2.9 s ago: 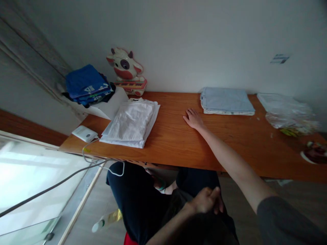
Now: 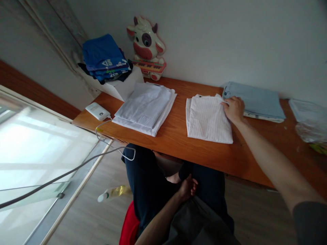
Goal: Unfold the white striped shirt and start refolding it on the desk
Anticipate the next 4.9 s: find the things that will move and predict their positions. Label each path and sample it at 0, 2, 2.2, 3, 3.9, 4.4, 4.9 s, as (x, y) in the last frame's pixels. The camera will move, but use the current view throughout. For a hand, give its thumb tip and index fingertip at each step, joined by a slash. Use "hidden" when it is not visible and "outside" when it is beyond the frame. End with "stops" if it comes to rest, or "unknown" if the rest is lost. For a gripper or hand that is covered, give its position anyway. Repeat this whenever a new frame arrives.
white striped shirt: (208, 120) (204, 150) (204, 150) (204, 150) (210, 149) (217, 146) (218, 145)
right hand: (223, 102)/(224, 101) (214, 156)/(211, 152) (210, 155)/(212, 151) (222, 152)/(217, 145) (251, 152)/(250, 145) (236, 155)/(229, 149) (284, 151)/(298, 140)

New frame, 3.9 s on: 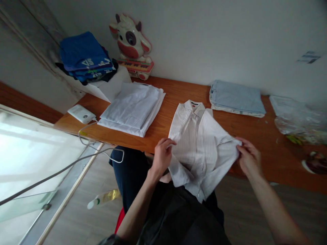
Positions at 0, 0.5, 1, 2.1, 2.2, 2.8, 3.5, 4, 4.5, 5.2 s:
white striped shirt: (198, 146) (204, 142) (204, 141) (205, 145) (204, 145) (208, 145) stops
left hand: (169, 147)/(175, 145) (183, 149)/(186, 143) (153, 138)/(144, 128) (182, 155)/(187, 143) (186, 152)/(190, 139) (183, 146)/(186, 136) (179, 135)/(180, 136) (178, 133)/(179, 133) stops
right hand: (236, 146)/(235, 140) (223, 150)/(216, 145) (264, 143)/(275, 133) (235, 131)/(242, 113) (222, 137)/(225, 122) (222, 147)/(223, 133) stops

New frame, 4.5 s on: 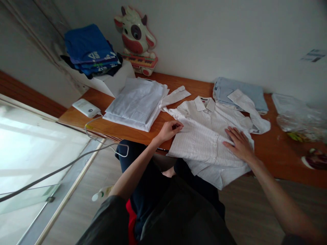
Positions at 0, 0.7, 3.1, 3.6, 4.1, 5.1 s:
right hand: (225, 142)/(226, 129) (225, 143)/(226, 129) (180, 127)/(177, 115) stops

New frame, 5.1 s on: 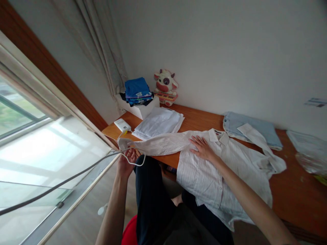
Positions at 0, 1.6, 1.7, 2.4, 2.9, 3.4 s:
white striped shirt: (222, 174) (222, 165) (222, 165) (222, 166) (221, 166) (218, 166)
left hand: (124, 150)/(128, 148) (224, 169)/(236, 167) (221, 180)/(239, 180) (183, 154)/(189, 151) (175, 159)/(186, 150) (180, 150)/(186, 151)

